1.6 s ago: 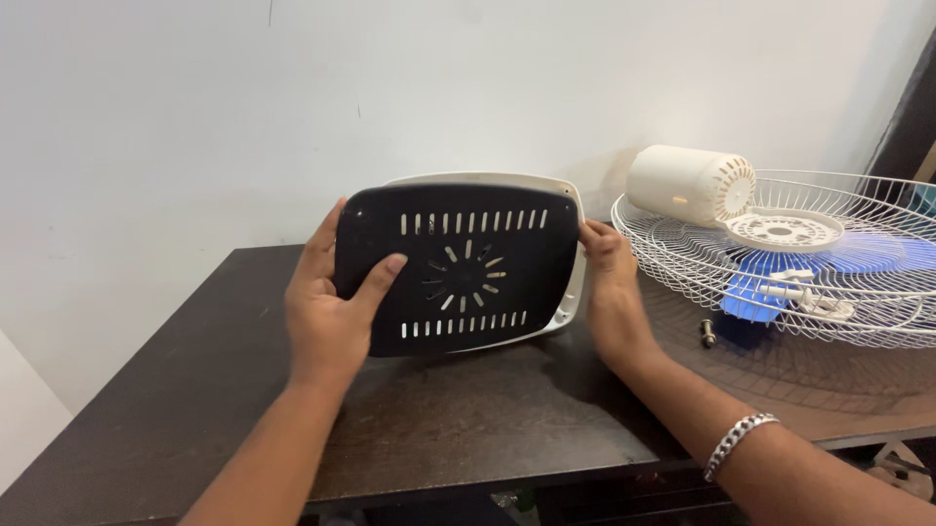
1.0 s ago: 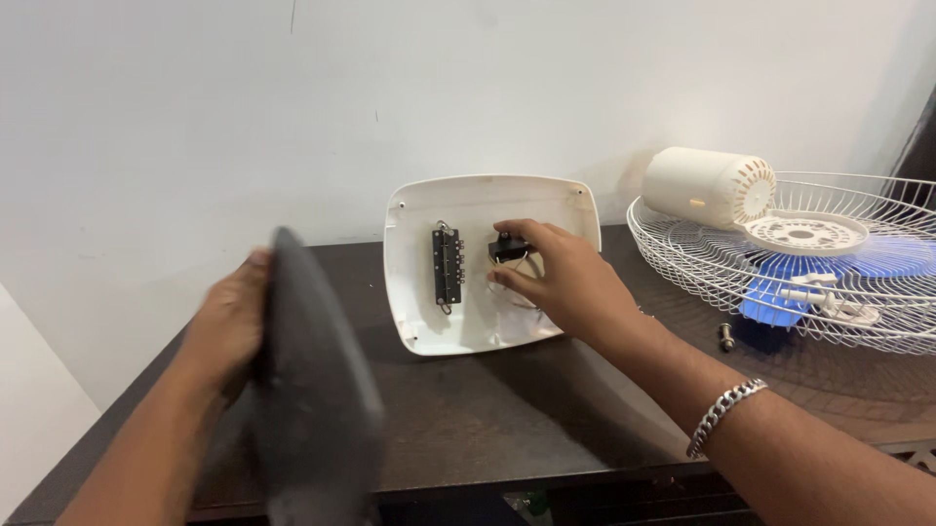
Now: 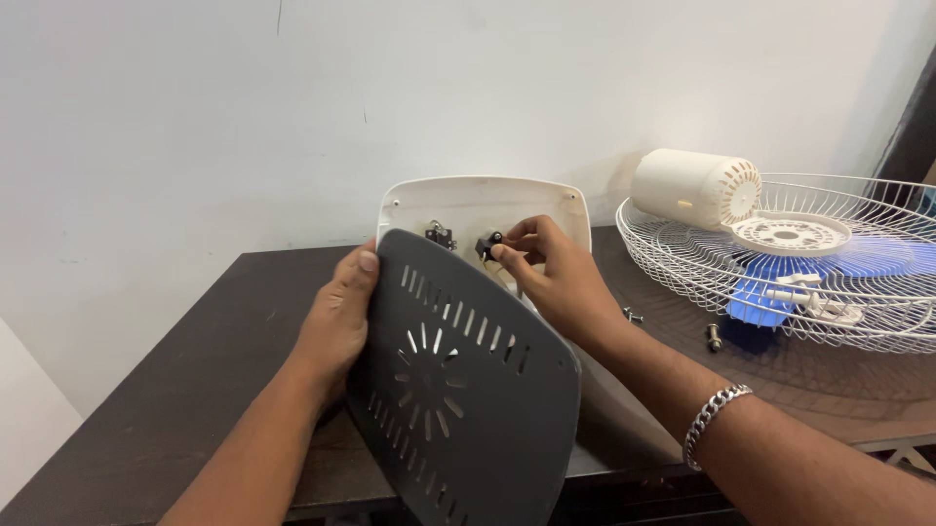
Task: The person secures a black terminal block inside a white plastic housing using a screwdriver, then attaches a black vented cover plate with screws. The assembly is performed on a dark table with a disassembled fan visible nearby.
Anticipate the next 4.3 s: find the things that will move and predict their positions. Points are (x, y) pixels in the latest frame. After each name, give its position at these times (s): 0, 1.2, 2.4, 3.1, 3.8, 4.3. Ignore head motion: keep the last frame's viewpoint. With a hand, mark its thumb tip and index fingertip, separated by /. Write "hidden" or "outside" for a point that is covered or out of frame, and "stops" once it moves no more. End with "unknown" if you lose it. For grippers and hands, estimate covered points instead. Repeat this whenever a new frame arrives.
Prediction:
black vented cover plate: (450, 383) (478, 254) (481, 269) (477, 271) stops
left hand: (367, 256)/(387, 246) (375, 215)/(369, 211) (413, 249)/(367, 200) (404, 244)/(366, 203) (464, 213)/(451, 151) (552, 220)/(558, 186)
right hand: (492, 247)/(510, 237) (581, 240)/(587, 218) (569, 242)/(573, 238) (569, 246)/(574, 244) (561, 248)/(570, 242) (562, 247)/(567, 236)

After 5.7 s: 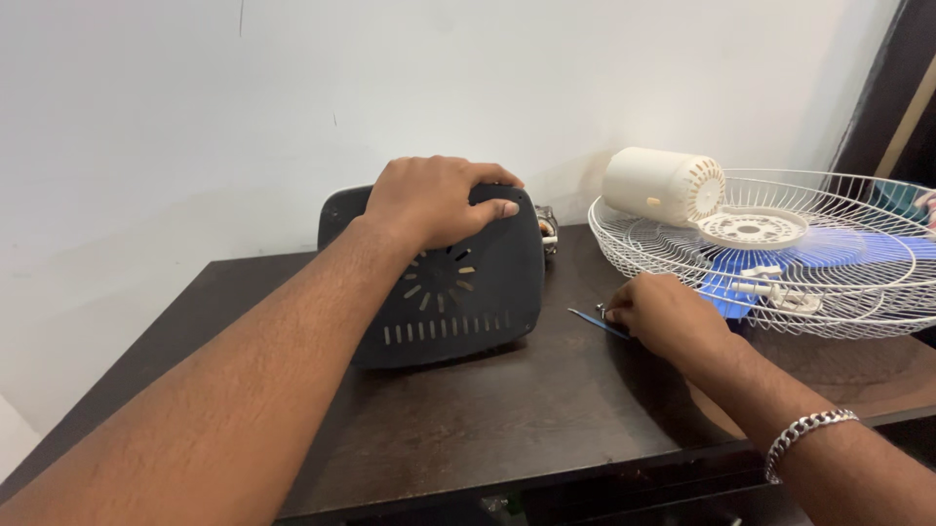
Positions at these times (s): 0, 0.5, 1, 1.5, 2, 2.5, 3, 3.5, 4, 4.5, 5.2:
small metal screw: hidden hidden hidden hidden (548, 215) (525, 191) (518, 200) (520, 194) (531, 203) stops
left hand: (514, 215)/(509, 191) (517, 215)/(510, 189) (517, 216)/(510, 189) (518, 217)/(513, 189) (520, 219)/(515, 189) (518, 217)/(512, 190) (514, 213)/(514, 187) (516, 216)/(512, 186) (534, 222)/(524, 196) stops
right hand: (615, 314)/(613, 310) (622, 318)/(640, 321) (655, 330)/(654, 336) (624, 320)/(635, 318) (556, 212)/(547, 227) (534, 192)/(537, 200) (524, 195)/(529, 198) (523, 193)/(530, 197) (544, 189)/(559, 205) (598, 332)/(607, 310) (595, 323)/(602, 318)

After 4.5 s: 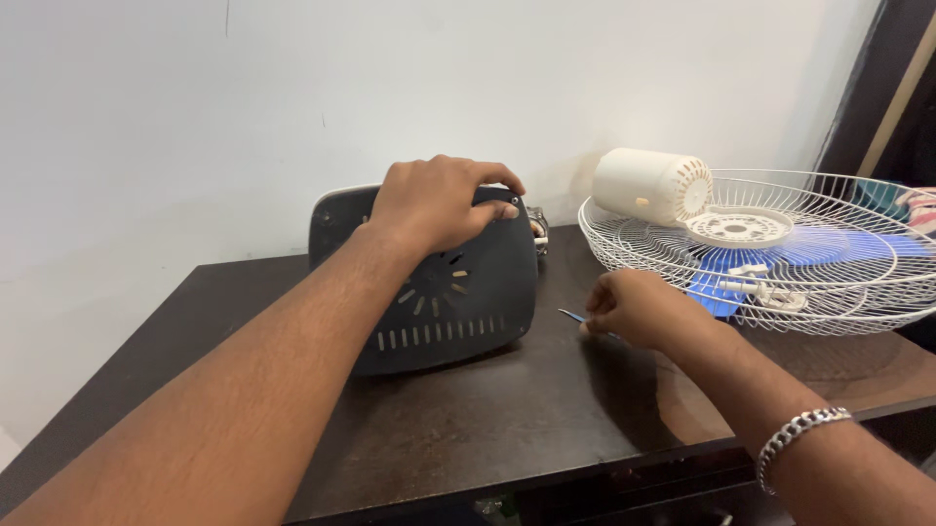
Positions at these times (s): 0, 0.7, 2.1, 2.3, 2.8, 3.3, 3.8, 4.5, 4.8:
thin blue screwdriver: (588, 321) (578, 322) (539, 205) (536, 204) (544, 209) (547, 206) (538, 202) (526, 196) (541, 202)
right hand: (587, 332)/(596, 309) (584, 323)/(592, 317) (539, 204)/(544, 206) (535, 202)/(544, 208) (530, 205)/(544, 212) (532, 204)/(547, 209) (540, 206)/(560, 223) (533, 186)/(528, 204) (537, 202)/(541, 204)

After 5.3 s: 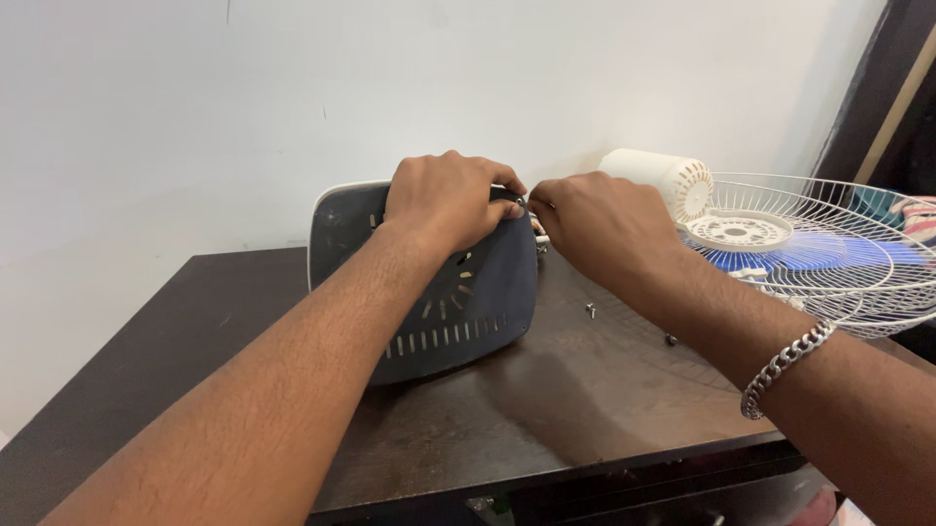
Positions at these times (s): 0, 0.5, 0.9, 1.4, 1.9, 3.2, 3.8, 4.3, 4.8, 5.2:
right hand: (533, 205)/(542, 217) (534, 203)/(551, 218) (531, 210)/(528, 221) (541, 200)/(547, 199) (529, 206)/(543, 206) (550, 207)/(554, 207) (533, 205)/(544, 208) (531, 200)/(531, 216) (551, 203)/(562, 198) (541, 213)/(554, 203)

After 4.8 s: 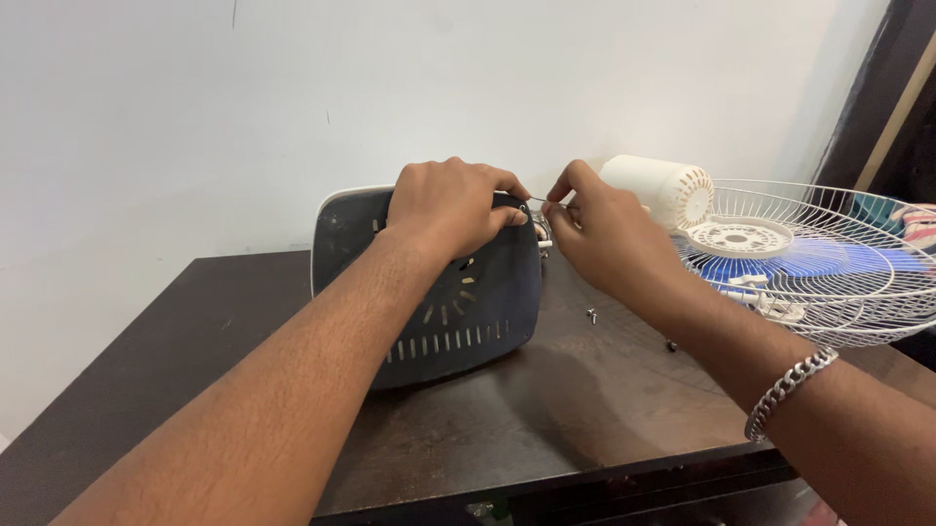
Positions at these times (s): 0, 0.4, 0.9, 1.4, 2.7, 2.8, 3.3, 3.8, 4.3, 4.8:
thin blue screwdriver: (556, 203) (556, 212) (552, 210) (546, 212) hidden hidden (539, 196) (551, 212) (548, 215) (535, 213)
right hand: (554, 209)/(565, 204) (544, 218)/(557, 209) (541, 215)/(557, 212) (542, 215)/(558, 210) (543, 217)/(537, 226) (532, 212)/(537, 218) (546, 192)/(542, 206) (546, 213)/(553, 217) (543, 213)/(551, 220) (540, 214)/(540, 228)

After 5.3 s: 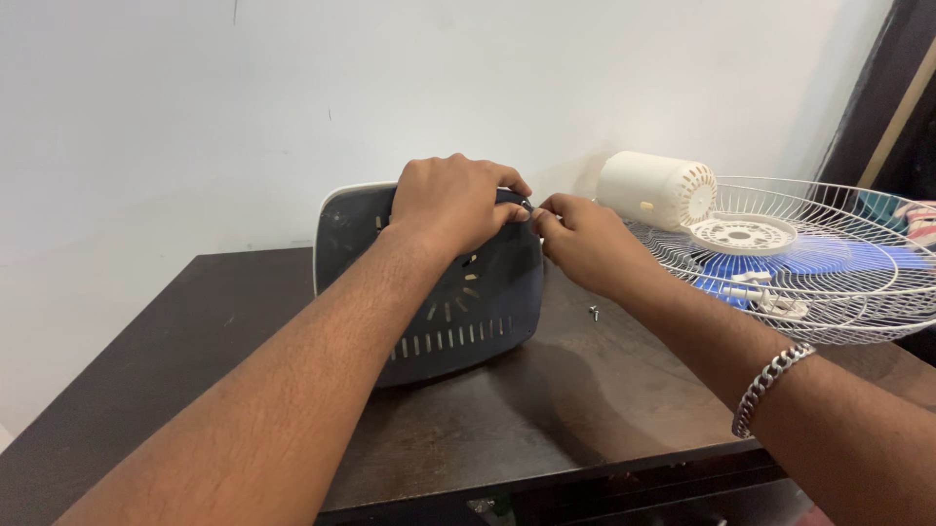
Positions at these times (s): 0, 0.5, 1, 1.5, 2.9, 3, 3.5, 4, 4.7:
right hand: (542, 217)/(544, 231) (538, 214)/(544, 212) (543, 207)/(547, 209) (540, 211)/(551, 213) (554, 205)/(566, 207) (545, 209)/(558, 210) (541, 210)/(554, 210) (539, 209)/(555, 212) (540, 208)/(555, 223)

